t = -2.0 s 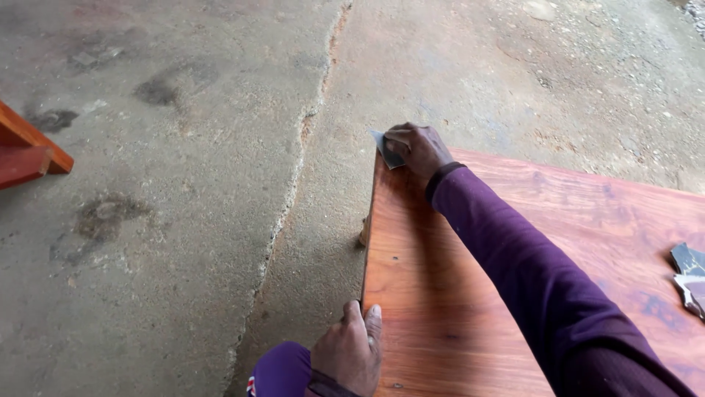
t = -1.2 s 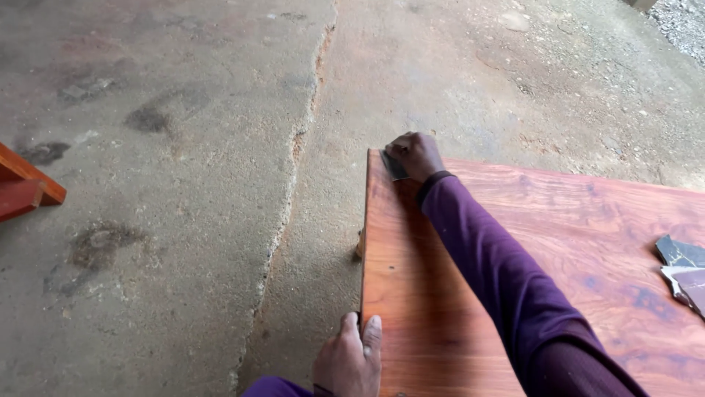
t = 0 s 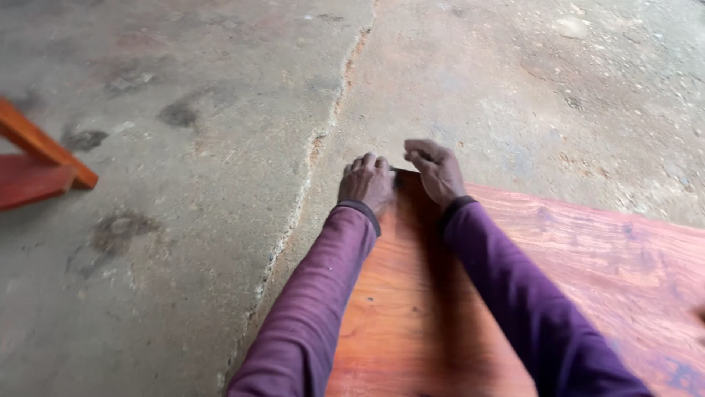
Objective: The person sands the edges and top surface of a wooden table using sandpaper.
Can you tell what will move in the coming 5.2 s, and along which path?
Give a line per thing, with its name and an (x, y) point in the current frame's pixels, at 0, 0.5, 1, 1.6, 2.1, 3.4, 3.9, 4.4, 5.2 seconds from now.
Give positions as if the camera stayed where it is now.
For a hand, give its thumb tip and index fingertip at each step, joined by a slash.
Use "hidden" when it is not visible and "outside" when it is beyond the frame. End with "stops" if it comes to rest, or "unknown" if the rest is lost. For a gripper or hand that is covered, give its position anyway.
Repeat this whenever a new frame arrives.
folded grey sandpaper piece: (393, 173) (397, 181) (391, 179) (399, 180) (427, 186) (381, 171) (373, 191) (372, 186) (367, 256)
left hand: (386, 171)/(378, 158) (391, 174)/(392, 163) (389, 171)/(394, 162) (393, 169)/(391, 170) (414, 174)/(412, 173) (370, 155)/(363, 157) (359, 184)/(354, 200) (358, 178)/(353, 196) (354, 255)/(349, 275)
right hand: (415, 158)/(410, 148) (504, 181)/(507, 190) (502, 180)/(507, 189) (503, 178)/(512, 194) (504, 179)/(512, 195) (502, 176)/(512, 194) (501, 176)/(510, 192) stops

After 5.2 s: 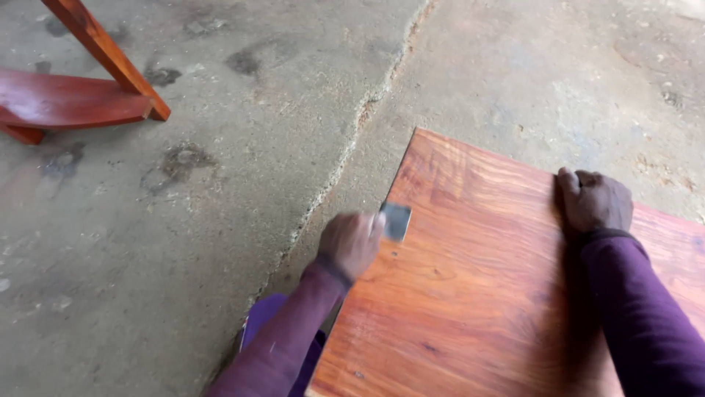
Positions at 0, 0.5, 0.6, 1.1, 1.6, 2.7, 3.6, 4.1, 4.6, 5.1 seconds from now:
folded grey sandpaper piece: (394, 222) (392, 216) (406, 182) (343, 341) (332, 368) (319, 385) (323, 369) (355, 291) (338, 303) (341, 333)
left hand: (381, 217)/(373, 236) (378, 210)/(372, 227) (392, 177)/(384, 198) (323, 330)/(323, 342) (311, 360)/(311, 361) (299, 369)/(304, 375) (308, 353)/(309, 363) (341, 279)/(340, 302) (326, 289)/(323, 316) (332, 312)/(323, 324)
right hand: (556, 172)/(563, 187) (404, 141)/(427, 138) (402, 142)/(428, 144) (396, 139)/(416, 138) (406, 132)/(415, 133) (399, 139)/(420, 137) (435, 142)/(458, 144) stops

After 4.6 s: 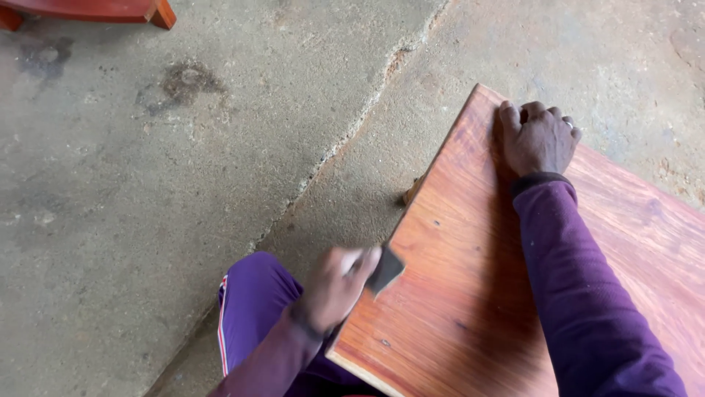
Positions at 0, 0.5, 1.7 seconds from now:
folded grey sandpaper piece: (384, 270) (385, 302) (421, 222)
left hand: (376, 254)/(364, 280) (380, 279)/(365, 289) (419, 199)/(407, 207)
right hand: (505, 106)/(523, 114) (506, 108)/(524, 114) (522, 108)/(524, 114)

